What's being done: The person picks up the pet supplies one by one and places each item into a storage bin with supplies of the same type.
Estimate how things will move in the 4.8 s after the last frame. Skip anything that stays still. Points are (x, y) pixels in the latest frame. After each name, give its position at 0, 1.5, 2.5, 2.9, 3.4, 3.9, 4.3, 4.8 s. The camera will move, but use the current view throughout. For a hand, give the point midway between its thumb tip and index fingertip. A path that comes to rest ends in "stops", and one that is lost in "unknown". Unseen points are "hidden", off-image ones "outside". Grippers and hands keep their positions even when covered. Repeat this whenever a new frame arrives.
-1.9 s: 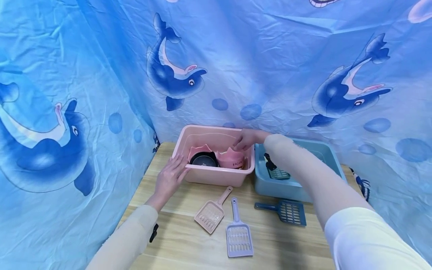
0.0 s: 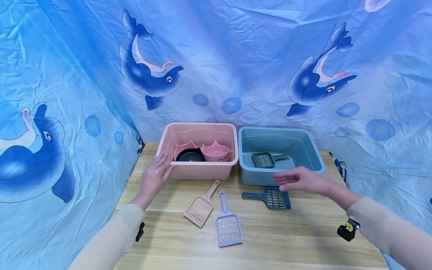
dark blue litter scoop: (271, 198) (271, 198) (271, 198) (271, 200) (272, 201) (274, 204) (275, 203) (281, 204)
right hand: (275, 183) (255, 192) (252, 191) (252, 190) (255, 192) (259, 195) (255, 193) (261, 192)

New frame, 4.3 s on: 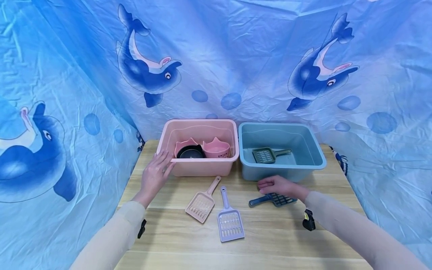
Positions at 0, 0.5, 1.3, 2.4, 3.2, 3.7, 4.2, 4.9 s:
dark blue litter scoop: (276, 199) (282, 199) (295, 204) (305, 209) (305, 209) (304, 210) (305, 212) (292, 213)
right hand: (257, 189) (262, 189) (275, 193) (286, 193) (284, 198) (282, 200) (284, 201) (277, 192)

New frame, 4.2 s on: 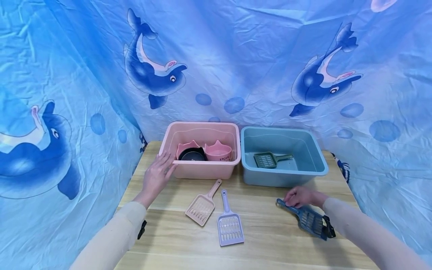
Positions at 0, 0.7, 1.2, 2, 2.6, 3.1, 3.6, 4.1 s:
dark blue litter scoop: (305, 218) (293, 218) (295, 174) (270, 148) (259, 160) stops
right hand: (284, 206) (278, 197) (285, 150) (269, 126) (264, 140) (284, 145) (308, 160) (311, 171)

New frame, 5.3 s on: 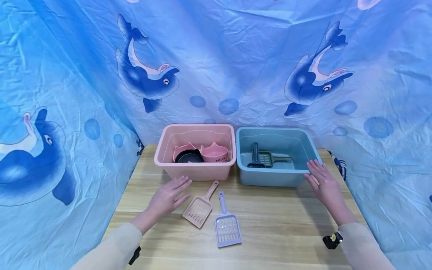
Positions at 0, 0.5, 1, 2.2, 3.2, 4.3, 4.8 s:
pink litter scoop: (200, 207) (200, 207) (200, 207) (200, 207) (201, 209) (202, 207) (232, 170)
left hand: (185, 191) (196, 192) (194, 187) (201, 188) (207, 196) (209, 188) (235, 149)

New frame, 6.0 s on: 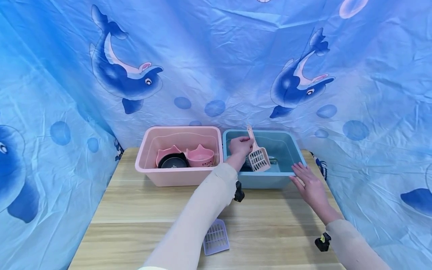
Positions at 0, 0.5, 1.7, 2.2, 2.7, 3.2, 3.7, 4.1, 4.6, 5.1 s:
pink litter scoop: (258, 154) (263, 168) stops
lavender litter scoop: (216, 233) (216, 233) (216, 233) (216, 233) (216, 233) (216, 233) (214, 231) (214, 231) (213, 230) (220, 224)
left hand: (249, 139) (246, 140) (204, 176) (195, 195) (194, 204) (200, 206) (204, 207) (206, 207) (206, 205) (214, 194)

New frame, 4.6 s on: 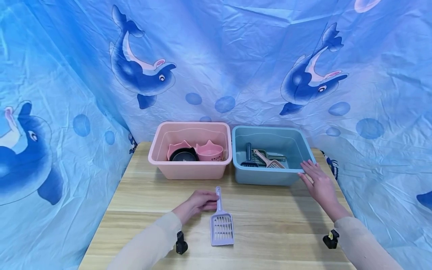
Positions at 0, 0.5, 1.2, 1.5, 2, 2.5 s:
lavender litter scoop: (221, 222) (228, 215) (248, 169) (257, 142) (262, 146) hidden
left hand: (215, 199) (223, 188) (243, 138) (249, 116) (250, 124) unknown

